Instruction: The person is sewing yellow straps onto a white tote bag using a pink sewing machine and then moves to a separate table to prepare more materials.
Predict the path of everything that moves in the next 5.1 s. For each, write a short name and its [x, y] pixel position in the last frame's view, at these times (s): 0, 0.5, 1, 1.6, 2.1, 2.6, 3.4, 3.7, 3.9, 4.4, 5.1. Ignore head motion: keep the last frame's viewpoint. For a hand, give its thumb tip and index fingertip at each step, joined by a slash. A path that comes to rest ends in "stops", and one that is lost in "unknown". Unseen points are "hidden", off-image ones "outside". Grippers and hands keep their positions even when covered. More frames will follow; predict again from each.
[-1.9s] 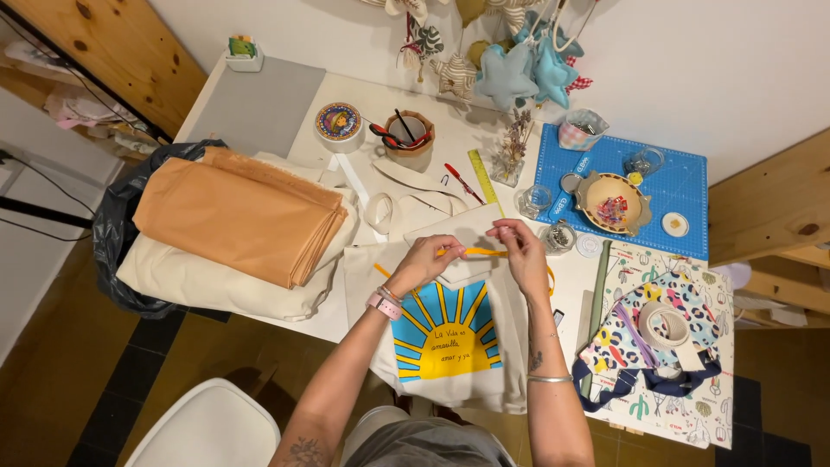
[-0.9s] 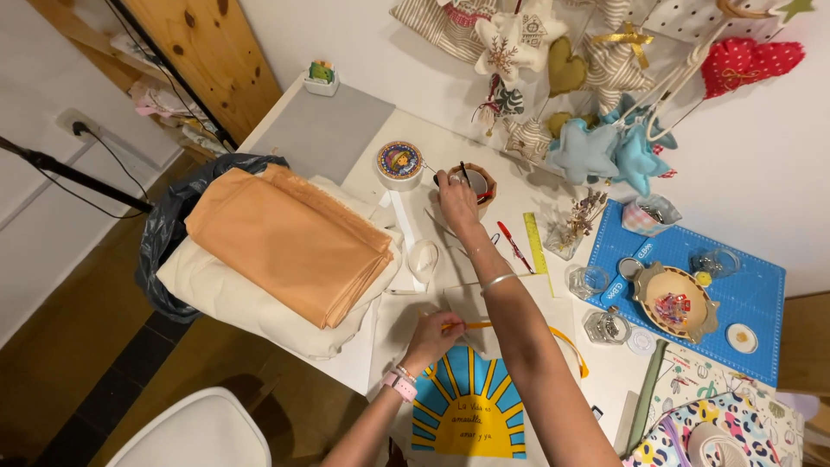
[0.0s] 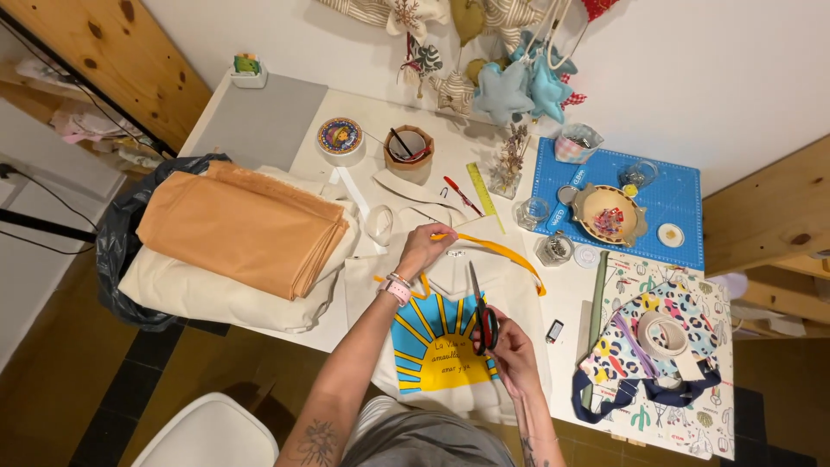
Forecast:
red and black scissors: [481, 309] [477, 321] [473, 281] [498, 289] [531, 273] [592, 300] [511, 271] [480, 322] [478, 324] [471, 287] [509, 342]
yellow ribbon strip: [440, 237] [447, 246] [443, 261] [458, 269] [494, 264] [468, 264] [464, 290] [456, 238] [457, 237] [459, 274] [473, 282]
left hand: [456, 234]/[456, 237] [459, 240]/[457, 244] [466, 249]/[467, 248] [492, 259]/[494, 259] [481, 271]/[484, 257] [387, 233]/[391, 232] [447, 237]/[453, 250] [445, 235]/[447, 242] [443, 239]/[442, 244] [453, 250]/[452, 260] [463, 282]/[463, 291]
right hand: [491, 339]/[499, 342] [492, 344]/[466, 314] [480, 285]/[458, 279] [486, 296]/[484, 290] [503, 263]/[523, 252] [559, 295]/[581, 289] [478, 269]/[491, 264] [493, 339]/[460, 340] [495, 351]/[462, 356] [476, 296]/[452, 307] [472, 317]/[502, 275]

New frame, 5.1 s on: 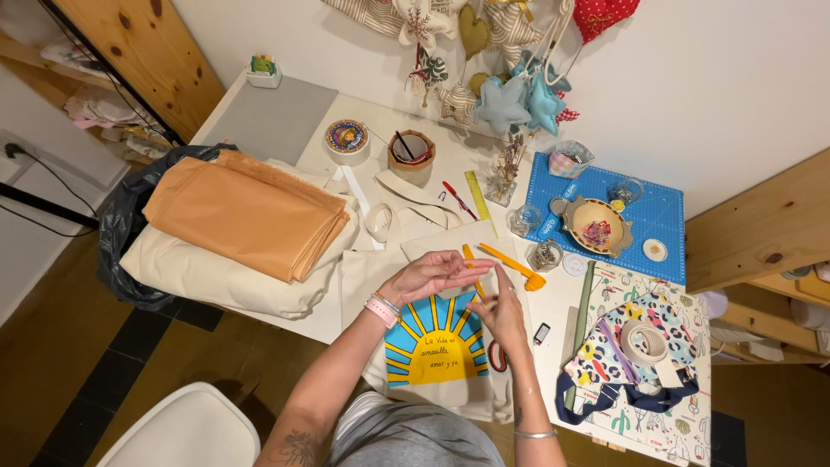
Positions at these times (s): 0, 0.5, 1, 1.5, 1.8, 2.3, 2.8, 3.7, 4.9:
yellow ribbon strip: [472, 269] [508, 256] [590, 317] [573, 285] [547, 280] [509, 274] [475, 246] [493, 259] [489, 260]
yellow ribbon roll with loose tail: [532, 279] [558, 287] [588, 296] [563, 303] stops
left hand: [464, 261]/[464, 271] [477, 246]/[481, 254] [571, 298]/[570, 299] [400, 232]/[409, 234] [432, 222]/[435, 228] [471, 239]/[470, 233] [474, 247]/[471, 237] [472, 249]/[478, 241] [469, 251]/[471, 242]
right hand: [469, 307]/[499, 268] [511, 274]/[513, 269] [582, 314]/[580, 310] [590, 288]/[587, 282] [561, 272]/[550, 277] [510, 268]/[500, 268] [480, 249]/[470, 254] [481, 247]/[483, 247] [475, 246]/[474, 245]

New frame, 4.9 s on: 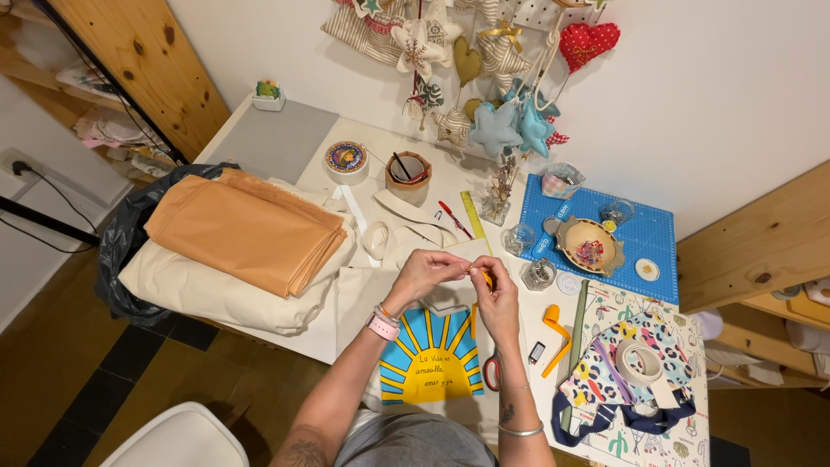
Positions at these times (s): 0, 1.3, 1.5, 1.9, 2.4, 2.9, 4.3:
yellow ribbon strip: [486, 279] [490, 282] [490, 281] [484, 285] [470, 274] [444, 244] [433, 260]
small cream zipper pouch: [447, 276] [451, 277] [451, 277] [450, 280] [450, 275] [450, 279] [434, 303]
left hand: [466, 269]/[468, 261] [472, 274]/[471, 268] [469, 270]/[475, 263] [466, 273]/[468, 264] [466, 273]/[464, 268] [451, 247]/[459, 243] [428, 255]/[438, 257]
right hand: [472, 265]/[472, 264] [478, 269]/[478, 263] [479, 269]/[478, 265] [470, 272]/[468, 271] [467, 274]/[465, 266] [456, 266]/[455, 256] [452, 284]/[446, 271]

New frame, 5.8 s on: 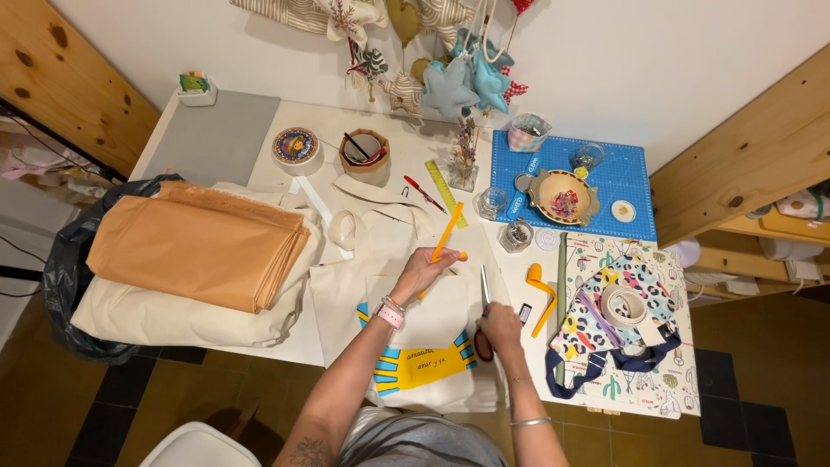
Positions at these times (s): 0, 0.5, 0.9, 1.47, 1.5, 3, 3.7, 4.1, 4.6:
red and black scissors: [486, 315] [486, 324] [486, 324] [486, 324] [486, 324] [485, 307] [484, 310] [476, 319] [484, 294]
yellow ribbon strip: [444, 241] [451, 249] [451, 254] [459, 256] [459, 256] [456, 237] [455, 229] [457, 229] [460, 234]
left hand: [459, 253]/[466, 256] [462, 265]/[464, 268] [463, 263]/[464, 265] [467, 265]/[466, 271] [468, 265]/[467, 271] [476, 254]/[475, 252] [475, 241]/[470, 243] [475, 239]/[469, 241] [477, 253]/[476, 254]
right hand: [477, 320]/[485, 313] [466, 265]/[464, 260] [484, 259]/[480, 258] [477, 259]/[476, 264] [479, 259]/[477, 264] [483, 323]/[484, 317] [478, 331]/[490, 311] [475, 329]/[460, 319] [477, 303]/[472, 290]

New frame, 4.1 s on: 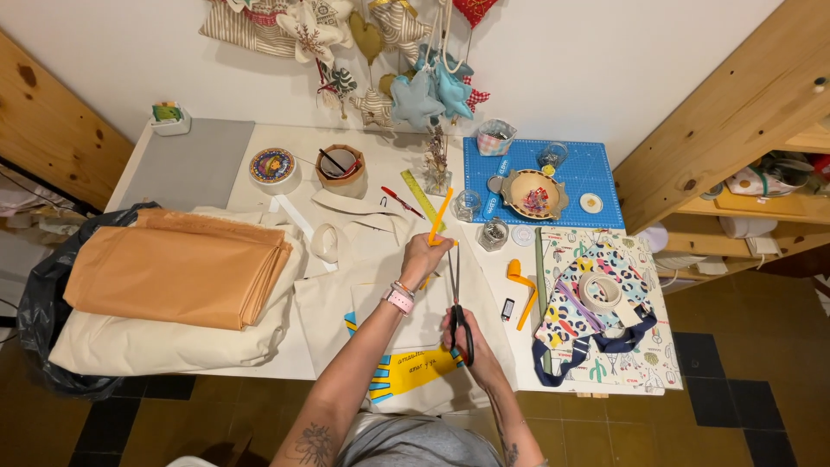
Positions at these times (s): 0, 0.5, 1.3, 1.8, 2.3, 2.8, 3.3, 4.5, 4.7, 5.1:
red and black scissors: [458, 311] [463, 288] [477, 316] [467, 324] [452, 336] stops
yellow ribbon strip: [434, 232] [438, 236] [432, 236] [400, 251] [385, 248] [383, 251] [386, 253] [404, 242] [406, 248] [424, 236]
small cream zipper pouch: [412, 314] [412, 314] [412, 314] [410, 314] [398, 294] [396, 292] [396, 298] [397, 266] [397, 270] [404, 269]
left hand: [452, 240]/[447, 243] [456, 252]/[454, 254] [450, 242]/[452, 245] [415, 260]/[417, 266] [404, 256]/[406, 255] [408, 257]/[410, 254] [409, 264]/[410, 259] [411, 252]/[417, 252] [415, 255]/[421, 254] [409, 246]/[419, 247]
right hand: [459, 323]/[444, 317] [459, 299]/[453, 288] [475, 332]/[485, 322] [430, 271]/[437, 274] [419, 258]/[418, 254] [415, 260]/[414, 254] [413, 264]/[411, 258] [412, 252]/[415, 255] [430, 240]/[434, 241] [477, 205]/[477, 204]

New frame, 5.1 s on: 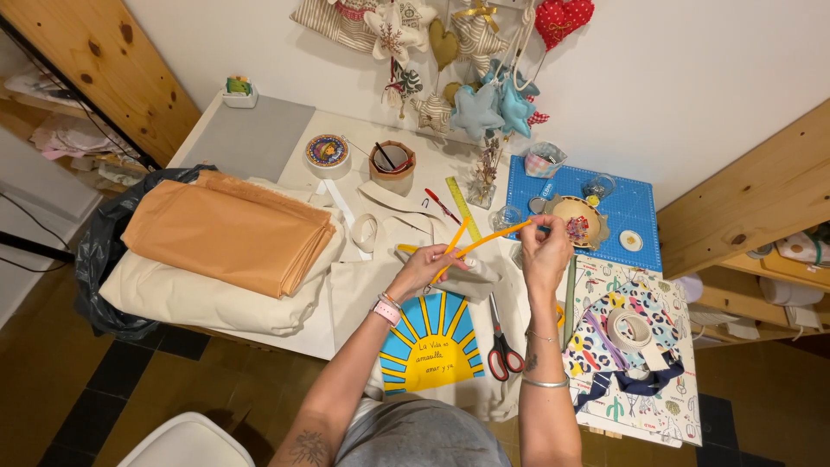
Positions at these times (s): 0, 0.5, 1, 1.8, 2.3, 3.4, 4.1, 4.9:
small cream zipper pouch: [454, 275] [456, 273] [459, 275] [460, 273] [467, 288] [469, 290] stops
left hand: [457, 253]/[465, 256] [430, 203]/[444, 211] [446, 253]/[438, 237] [417, 208]/[429, 196] [473, 216]/[487, 195] [482, 235]/[484, 225] [482, 238]/[486, 227] [479, 244]/[486, 237]
right hand: [532, 225]/[533, 225] [535, 221]/[535, 216] [519, 224]/[525, 208] [518, 234]/[523, 223] [488, 218]/[488, 212] [486, 238]/[486, 231] [485, 241]/[486, 231] [484, 250]/[486, 236]

